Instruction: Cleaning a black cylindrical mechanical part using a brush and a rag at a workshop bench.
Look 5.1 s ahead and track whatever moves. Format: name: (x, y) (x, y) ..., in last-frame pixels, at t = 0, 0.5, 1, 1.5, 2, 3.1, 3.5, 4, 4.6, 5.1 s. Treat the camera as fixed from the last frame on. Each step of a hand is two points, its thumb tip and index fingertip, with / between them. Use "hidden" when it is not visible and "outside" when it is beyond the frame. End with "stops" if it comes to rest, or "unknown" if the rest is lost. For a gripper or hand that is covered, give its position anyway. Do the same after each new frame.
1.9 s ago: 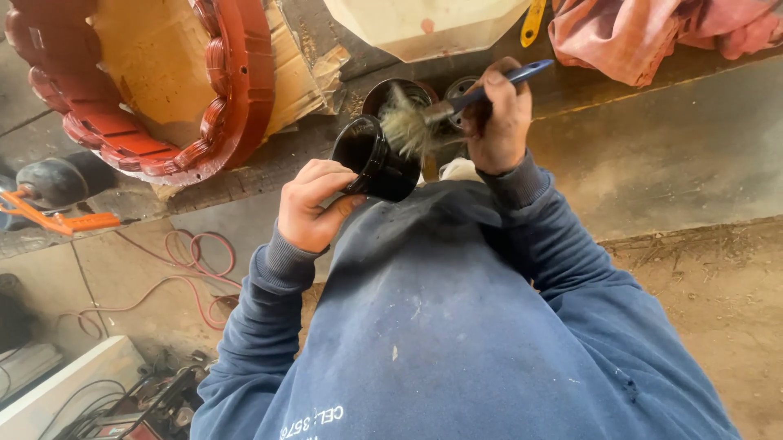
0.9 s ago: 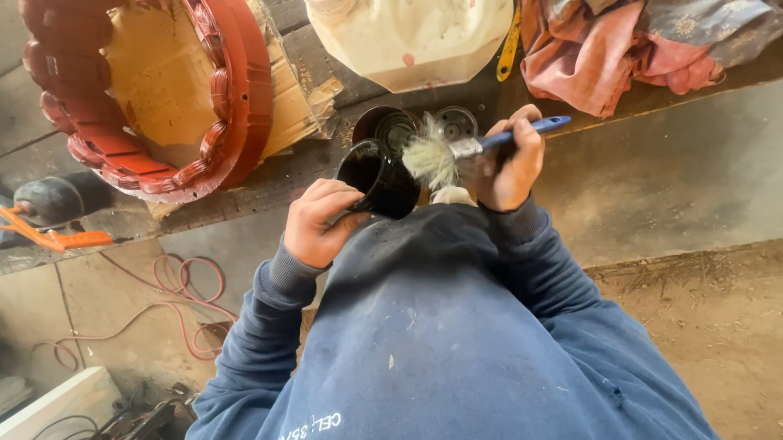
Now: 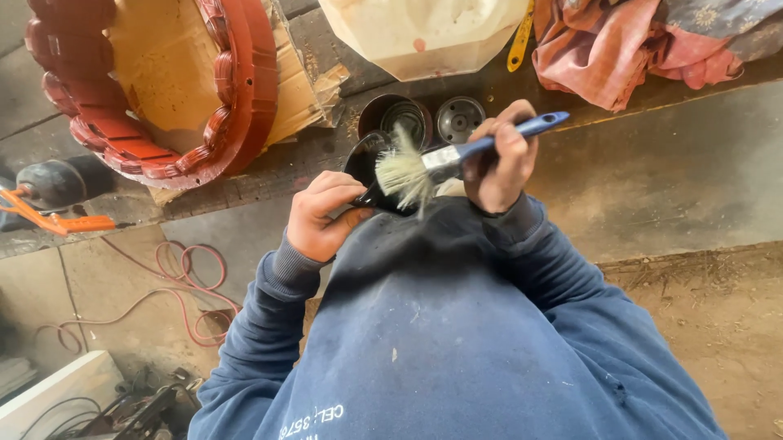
black cylindrical cup part: (382, 175) (387, 182) (394, 184) (397, 190) (403, 197) (405, 201) (409, 201) (408, 204) (404, 206) (399, 209)
blue-handled paintbrush: (465, 150) (470, 138) (480, 123) (490, 114) (494, 133) (483, 141) (484, 159) (493, 159) (493, 148) (489, 154)
left hand: (369, 213)/(365, 192) (371, 222)/(368, 200) (377, 218)/(373, 198) (379, 225)/(378, 205) (385, 232)/(385, 211) (388, 238)/(389, 218) (391, 238)/(393, 219) (391, 241)/(394, 220) (387, 241)/(390, 220) (382, 244)/(383, 225)
right hand: (508, 124)/(501, 128) (514, 115)/(511, 112) (525, 88)/(518, 92) (538, 74)/(526, 86) (536, 86)/(525, 97) (512, 102)/(510, 104) (516, 115)/(508, 119) (527, 119)/(521, 125) (532, 115)/(528, 118) (525, 123)/(525, 125)

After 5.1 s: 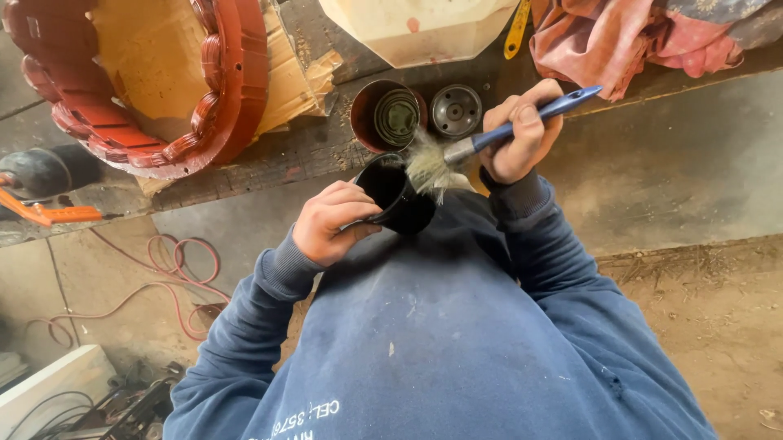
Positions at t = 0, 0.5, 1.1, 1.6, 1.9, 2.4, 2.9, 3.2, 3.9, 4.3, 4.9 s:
black cylindrical cup part: (394, 196) (393, 195) (400, 205) (398, 202) (401, 201) (415, 218) (439, 230) (455, 246) (456, 241) (452, 240) (438, 225)
blue-handled paintbrush: (487, 138) (493, 124) (509, 153) (525, 157) (531, 146) (538, 140) (470, 158) (485, 168) (496, 165) (494, 166) (528, 145)
left hand: (376, 232)/(378, 211) (375, 235)/(378, 214) (380, 245)/(387, 227) (377, 236)/(388, 226) (377, 235)/(389, 225) (378, 236)/(395, 236) (402, 252)/(420, 248) (415, 264)/(433, 260) (417, 257)/(437, 252) (416, 259)/(438, 251) (410, 242)/(426, 236)
right hand: (525, 105)/(524, 108) (538, 89)/(530, 95) (555, 108)/(539, 115) (576, 118)/(562, 121) (574, 127)/(574, 123) (506, 200)/(524, 180) (477, 241)/(477, 203) (495, 231)/(497, 215) (500, 241)/(504, 215) (490, 234)/(495, 210) (524, 199)/(525, 193)

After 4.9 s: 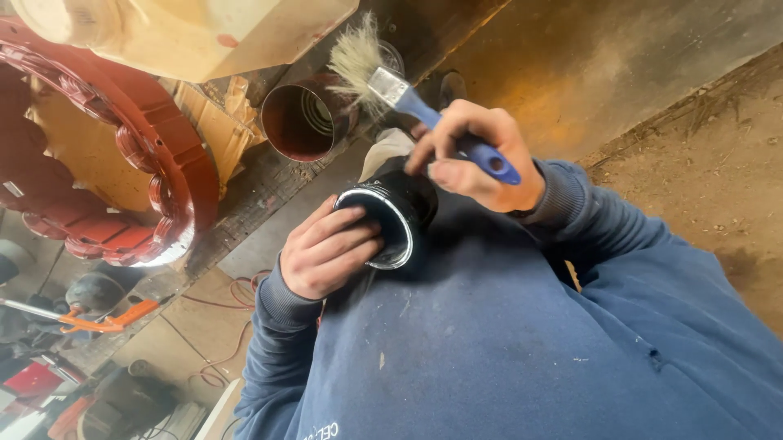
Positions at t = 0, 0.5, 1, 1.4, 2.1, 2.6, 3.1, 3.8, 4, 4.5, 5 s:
black cylindrical cup part: (385, 220) (373, 200) (372, 192) (366, 185) (300, 225) (263, 217) (279, 189) (293, 177) (300, 177) (310, 189) (310, 185)
blue-handled paintbrush: (416, 108) (523, 127) (468, 103) (466, 107) (279, 134) (284, 137) (383, 129) (388, 103) (370, 75) (375, 72) (379, 103)
left hand: (365, 248)/(376, 238) (348, 239)/(352, 229) (345, 233)/(347, 219) (346, 222)/(342, 208) (292, 264)/(276, 250) (262, 257)/(243, 239) (275, 230)/(258, 215) (286, 220)/(275, 202) (293, 222)/(281, 204) (295, 231)/(284, 208) (293, 225)/(282, 203)
right hand: (438, 169)/(442, 157) (602, 152)/(553, 115) (537, 44)/(494, 78) (528, 54)/(494, 80) (280, 147)/(272, 135) (281, 143)/(278, 136) (426, 85)/(418, 96) (427, 44)/(418, 60) (392, 11)/(392, 25) (398, 1)/(391, 21) (416, 45)/(409, 54)

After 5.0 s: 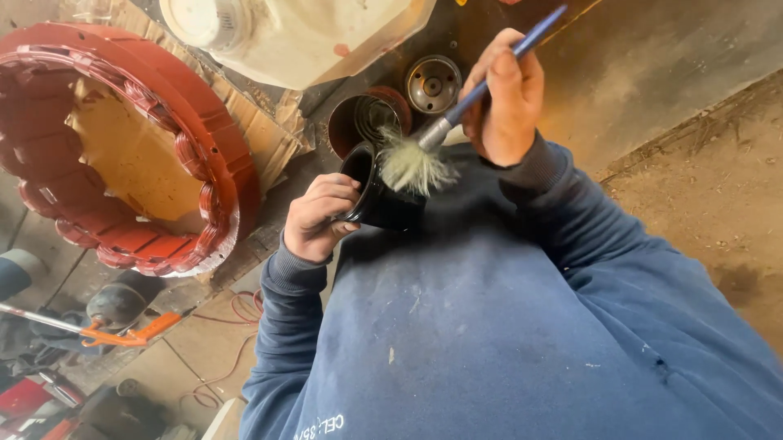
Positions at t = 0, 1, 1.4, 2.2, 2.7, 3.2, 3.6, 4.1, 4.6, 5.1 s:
black cylindrical cup part: (380, 189) (388, 178) (386, 182) (400, 185) (398, 182) (390, 167) (400, 166) (422, 161) (459, 156) (474, 157)
blue-handled paintbrush: (460, 110) (452, 84) (462, 90) (452, 84) (466, 65) (484, 84) (496, 121) (485, 184) (553, 187) (592, 167)
left hand: (363, 229)/(352, 208) (372, 214)/(361, 192) (370, 217)/(361, 196) (381, 222)/(370, 200) (380, 219)/(370, 197) (382, 207)/(370, 189) (392, 205)/(385, 187) (426, 202)/(420, 185) (456, 196)/(454, 178) (472, 195)/(467, 178)
right hand: (509, 55)/(493, 64) (484, 16)/(476, 31) (492, 35)/(490, 38) (480, 16)/(474, 24) outside/(491, 8) (523, 44)/(513, 43) (511, 108)/(526, 93) (470, 225)/(494, 213) (552, 201)/(574, 191) (603, 177)/(623, 162)

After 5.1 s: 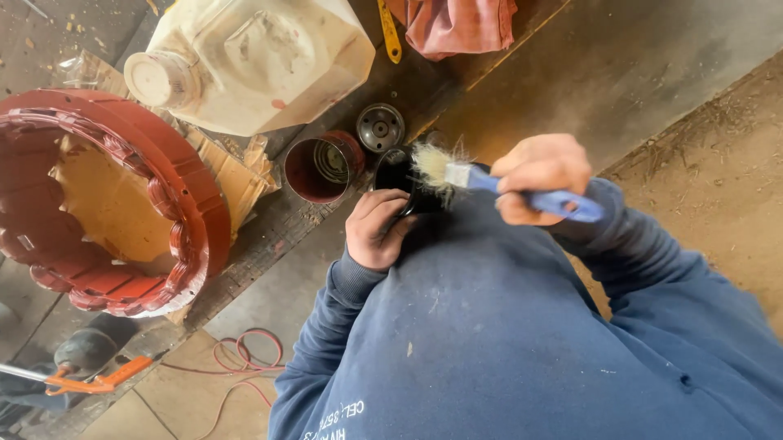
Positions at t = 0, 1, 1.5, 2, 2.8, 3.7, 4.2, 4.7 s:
black cylindrical cup part: (407, 182) (452, 182) (454, 181) (464, 168) (457, 186) stops
blue-handled paintbrush: (487, 182) (537, 98) (515, 100) (489, 117) (535, 126) (547, 127) (542, 121) (514, 132)
left hand: (410, 216)/(402, 201) (437, 213)/(429, 196) (441, 215)/(434, 195) (444, 199)/(438, 168) (449, 208)/(442, 194) (458, 214)/(453, 199) stops
right hand: (498, 191)/(508, 177) (582, 59)/(566, 68) (562, 82)/(543, 91) (529, 127)/(514, 121) (586, 88)/(570, 94) (597, 93)/(581, 98) (584, 93)/(574, 99) (546, 93)/(536, 101)

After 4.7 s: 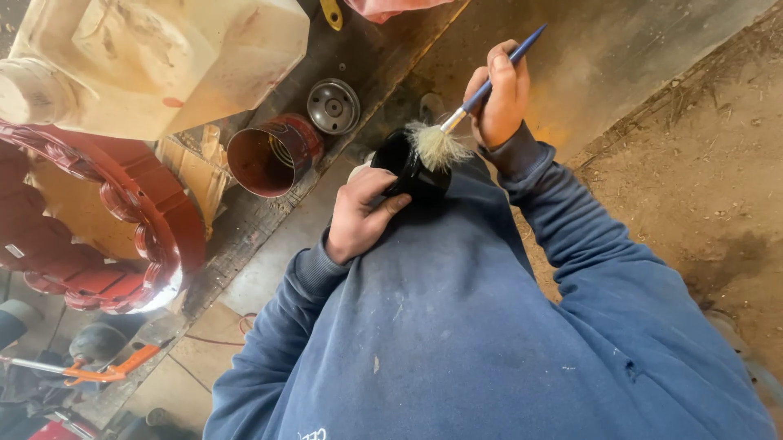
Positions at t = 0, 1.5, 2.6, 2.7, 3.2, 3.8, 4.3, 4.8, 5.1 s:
black cylindrical cup part: (412, 169) (412, 175) (402, 179) (405, 186) (403, 189) (412, 196) (403, 191) (377, 212) (304, 253)
blue-handled paintbrush: (472, 103) (470, 99) (471, 80) (449, 108) (443, 123) (442, 136) (478, 108) (433, 59) (248, 143)
left hand: (407, 201)/(401, 184) (407, 204)/(402, 189) (395, 202)/(392, 188) (397, 206)/(393, 191) (396, 214)/(389, 200) (399, 229)/(397, 205) (389, 225)/(385, 211) (365, 249)/(360, 234) (302, 293)/(298, 273)
right hand: (503, 53)/(494, 64) (500, 49)/(499, 49) (497, 24)/(492, 18) (473, 42)/(466, 34) (459, 59)/(456, 52) (456, 87)/(453, 67) (515, 29)/(508, 13) outside (256, 137)/(256, 113)

